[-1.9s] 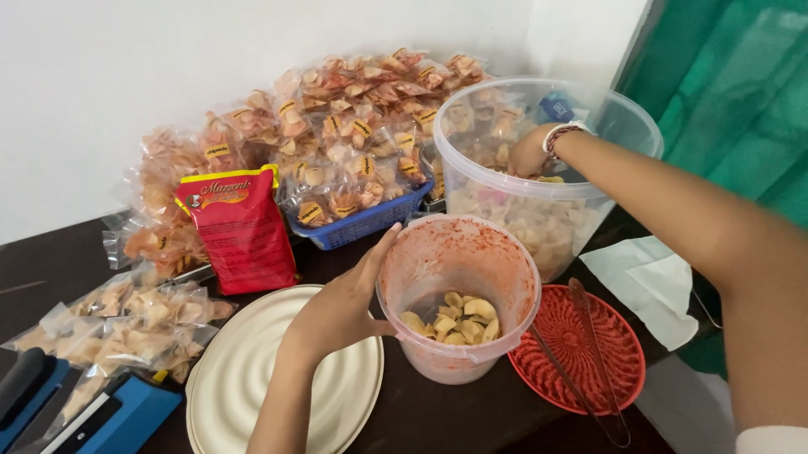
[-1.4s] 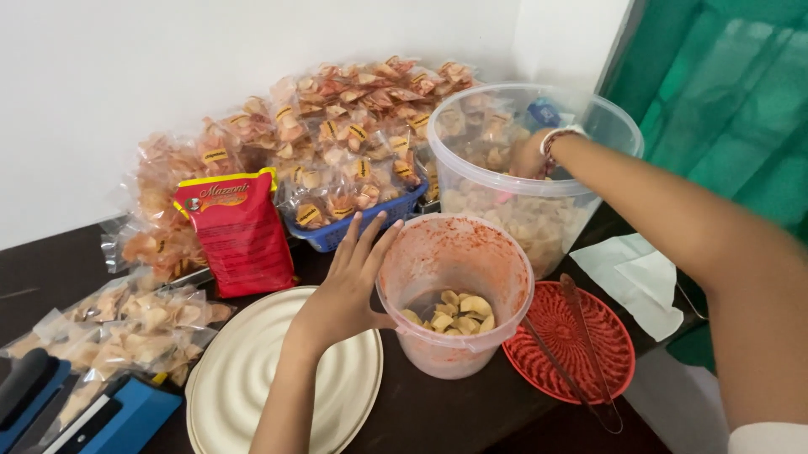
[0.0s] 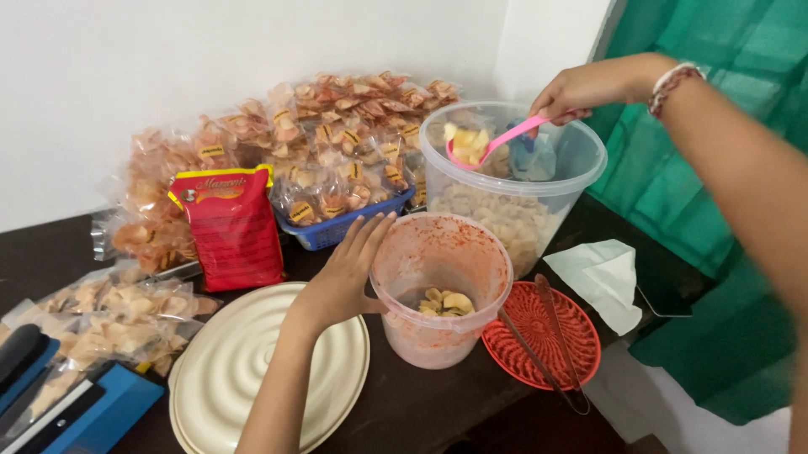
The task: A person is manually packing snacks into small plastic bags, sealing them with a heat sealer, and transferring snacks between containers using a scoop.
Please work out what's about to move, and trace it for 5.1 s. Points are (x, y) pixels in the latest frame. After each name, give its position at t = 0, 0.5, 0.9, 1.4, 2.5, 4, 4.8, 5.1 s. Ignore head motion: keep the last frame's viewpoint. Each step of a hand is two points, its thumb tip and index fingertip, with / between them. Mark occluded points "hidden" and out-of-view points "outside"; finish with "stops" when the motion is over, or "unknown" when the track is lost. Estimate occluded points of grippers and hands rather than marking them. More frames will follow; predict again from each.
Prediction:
pink plastic scoop: (492, 144) (452, 187) (526, 184) (504, 184) (480, 190) (468, 211) (478, 180) (453, 194)
left hand: (394, 313)/(393, 217) (386, 322)/(393, 220) (387, 322)/(396, 223) (393, 324)/(412, 242) (450, 182)/(462, 167) (442, 170)/(450, 167) (442, 178)/(436, 163) (441, 175)/(443, 172)
right hand: (543, 119)/(534, 147) (509, 201)/(513, 206) (542, 155)/(546, 158) (525, 172)/(510, 173) (497, 176)/(508, 184) (533, 233)/(541, 239) (469, 182)/(479, 181) (461, 201)/(470, 198)

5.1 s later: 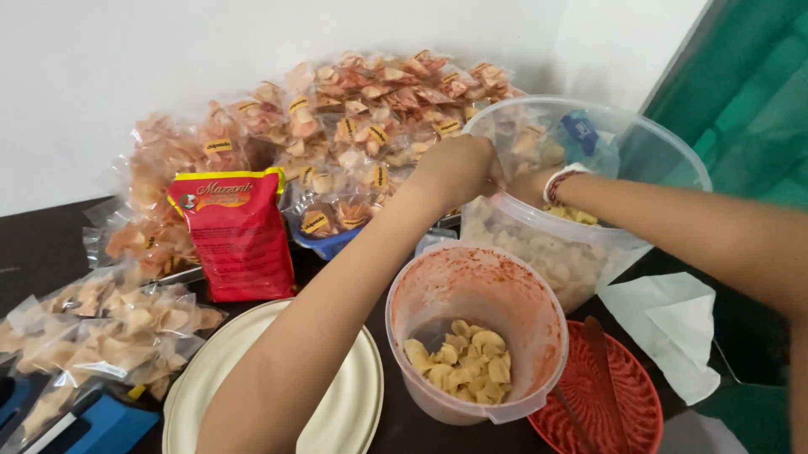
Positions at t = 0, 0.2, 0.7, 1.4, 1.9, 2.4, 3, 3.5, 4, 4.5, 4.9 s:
pink plastic scoop: (500, 198) (501, 197) (498, 190) (494, 187) (509, 190) (527, 181) (546, 187) (551, 177) (528, 232) (550, 224) (524, 204)
large clear plastic container: (572, 204) (573, 200) (573, 198) (573, 202) (572, 199) (583, 205) (588, 231) (588, 231) (576, 221) (565, 214) (564, 208)
left hand: (496, 192)/(499, 187) (496, 192)/(500, 189) (493, 187)/(499, 185) (490, 187)/(494, 183) (492, 186)/(498, 180) (492, 187)/(511, 137) (444, 153)/(469, 134) (466, 187)/(480, 175) (474, 193)/(479, 181) (473, 190)/(481, 178) (467, 192)/(477, 179)
right hand: (509, 207)/(519, 204) (511, 211)/(521, 206) (510, 198)/(516, 201) (520, 191)/(518, 194) (522, 186)/(536, 190) (545, 173)/(564, 180) (586, 171)/(592, 183) (614, 193)/(628, 203) (557, 207)/(568, 208) (576, 214)/(577, 223) (565, 189)/(553, 207)

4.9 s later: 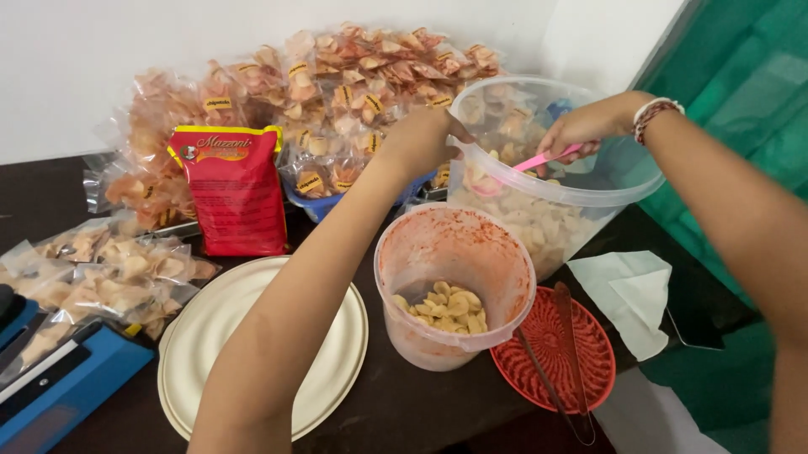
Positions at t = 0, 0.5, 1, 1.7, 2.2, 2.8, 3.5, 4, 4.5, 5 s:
pink plastic scoop: (511, 170) (520, 144) (506, 161) (529, 159) (532, 199) (525, 178) (484, 180) (481, 141) (535, 189) (528, 162)
small seasoning-stained plastic tub: (452, 285) (452, 285) (452, 285) (452, 285) (452, 285) (452, 285) (452, 285) (445, 282) (440, 316) (418, 282)
left hand: (460, 153)/(470, 142) (471, 141)/(487, 125) (446, 134)/(484, 142) (427, 196)/(439, 197) (430, 197)/(441, 200) (437, 189)/(451, 199) (387, 341)/(347, 231) (414, 368)/(373, 252) (400, 363)/(348, 264) (395, 350)/(345, 262)
right hand: (550, 157)/(538, 175) (562, 134)/(543, 146) (576, 149)/(570, 166) (561, 146)/(568, 149) (539, 184)/(559, 184) (559, 157)/(565, 180) (549, 165)/(558, 191) (552, 173)/(554, 177) (573, 165)/(582, 168) (546, 153)/(543, 144)

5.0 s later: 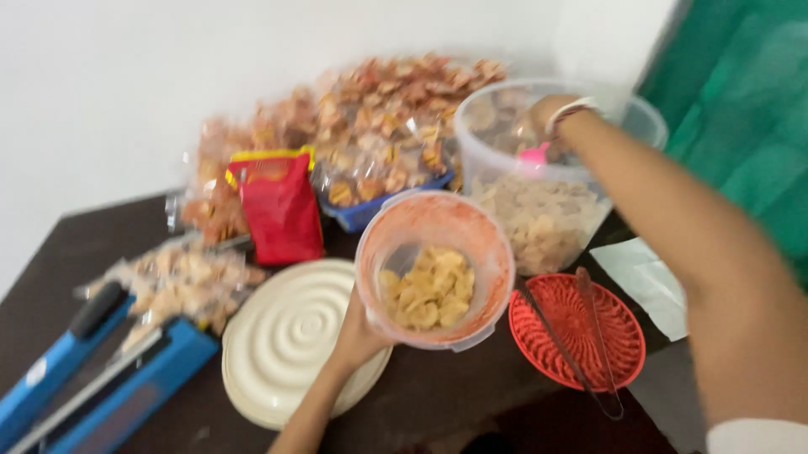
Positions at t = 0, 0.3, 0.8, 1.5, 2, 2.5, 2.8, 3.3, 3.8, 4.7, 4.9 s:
pink plastic scoop: (534, 158) (526, 165) (513, 176) (515, 142) (488, 147) (513, 104) (527, 144) (511, 168) (503, 172) (515, 169) (512, 177)
small seasoning-stained plastic tub: (434, 270) (438, 264) (440, 262) (442, 256) (441, 256) (427, 254) stops
round cream lid: (308, 342) (308, 342) (308, 342) (308, 342) (308, 342) (308, 342) (308, 342) (308, 342) (281, 323) (500, 103) (502, 102)
left hand: (415, 328)/(368, 253) (422, 330)/(380, 261) (425, 329)/(385, 254) (426, 326)/(378, 232) (416, 321)/(380, 238) (409, 316)/(368, 235) (395, 353)/(359, 286) (222, 402)/(194, 406) (205, 352)/(214, 336) (512, 146)/(522, 127) (517, 151)/(528, 131)
right hand: (549, 147)/(547, 139) (509, 164)/(511, 161) (518, 172)/(517, 178) (558, 124)/(551, 136) (551, 131)/(529, 136) (573, 116)/(563, 109) (573, 137)/(563, 126) (550, 154)/(548, 152) (549, 159)/(536, 157) (546, 138)/(546, 136) (543, 129)/(547, 124)

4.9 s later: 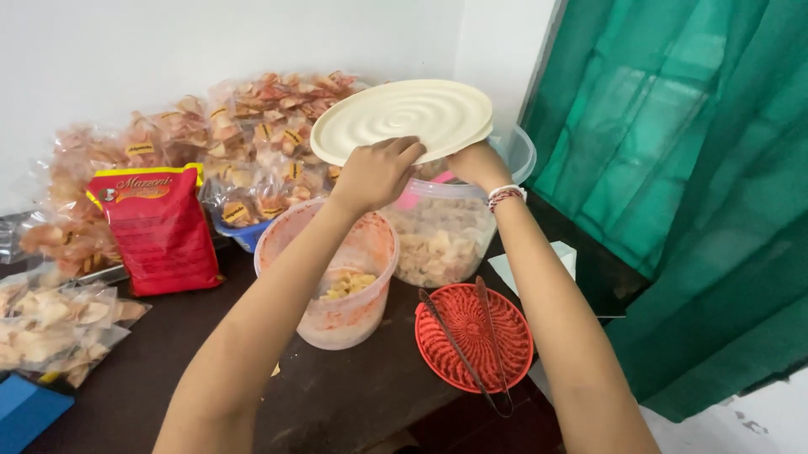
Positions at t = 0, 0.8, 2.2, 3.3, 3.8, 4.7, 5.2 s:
pink plastic scoop: (414, 193) hidden hidden (400, 214) stops
small seasoning-stained plastic tub: (331, 272) (331, 272) (342, 268) (242, 294) stops
round cream lid: (401, 122) (454, 140) (439, 153) stops
red Mazzoni seasoning bag: (155, 230) (155, 230) (155, 230) (155, 230) (153, 219) (115, 206) (175, 127)
single pale snack chip: (275, 370) hidden (262, 372) hidden hidden hidden outside
left hand: (413, 168)/(421, 150) (464, 184)/(469, 169) (263, 368)/(259, 347) (95, 425)/(69, 428) (172, 252)/(112, 231) (131, 231)/(69, 211) (187, 162)/(110, 115)
right hand: (437, 148)/(442, 144) (529, 147)/(543, 128) (394, 294)/(406, 265) (330, 314)/(316, 305) (312, 307)/(312, 271) (330, 298)/(339, 271) (291, 257)/(303, 230)

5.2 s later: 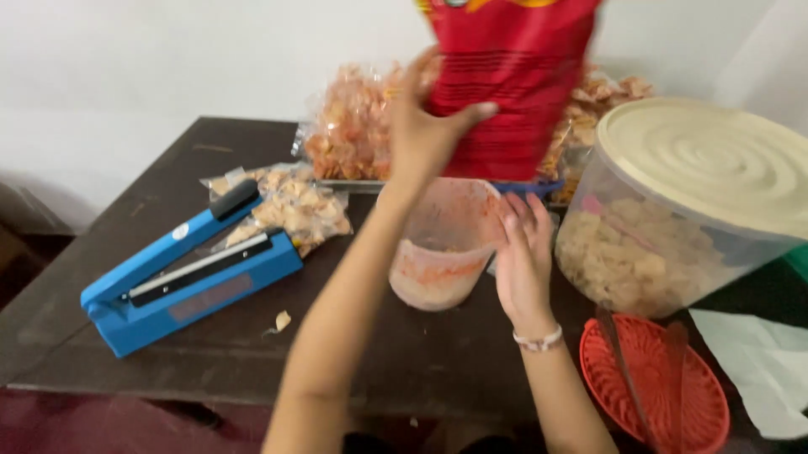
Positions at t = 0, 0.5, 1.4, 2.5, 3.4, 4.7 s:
red Mazzoni seasoning bag: (508, 76) (588, 151) (565, 178) (543, 185) (552, 188) (561, 196)
left hand: (493, 109)/(452, 56) (586, 184)/(535, 143) (496, 187)/(506, 172) (478, 197)/(493, 187) (485, 198)/(501, 190) (491, 200)/(510, 193)
right hand: (520, 220)/(532, 199) (602, 210)/(651, 211) (605, 209)/(676, 167) (584, 207)/(636, 169) (592, 209)/(652, 170) (598, 220)/(670, 186)

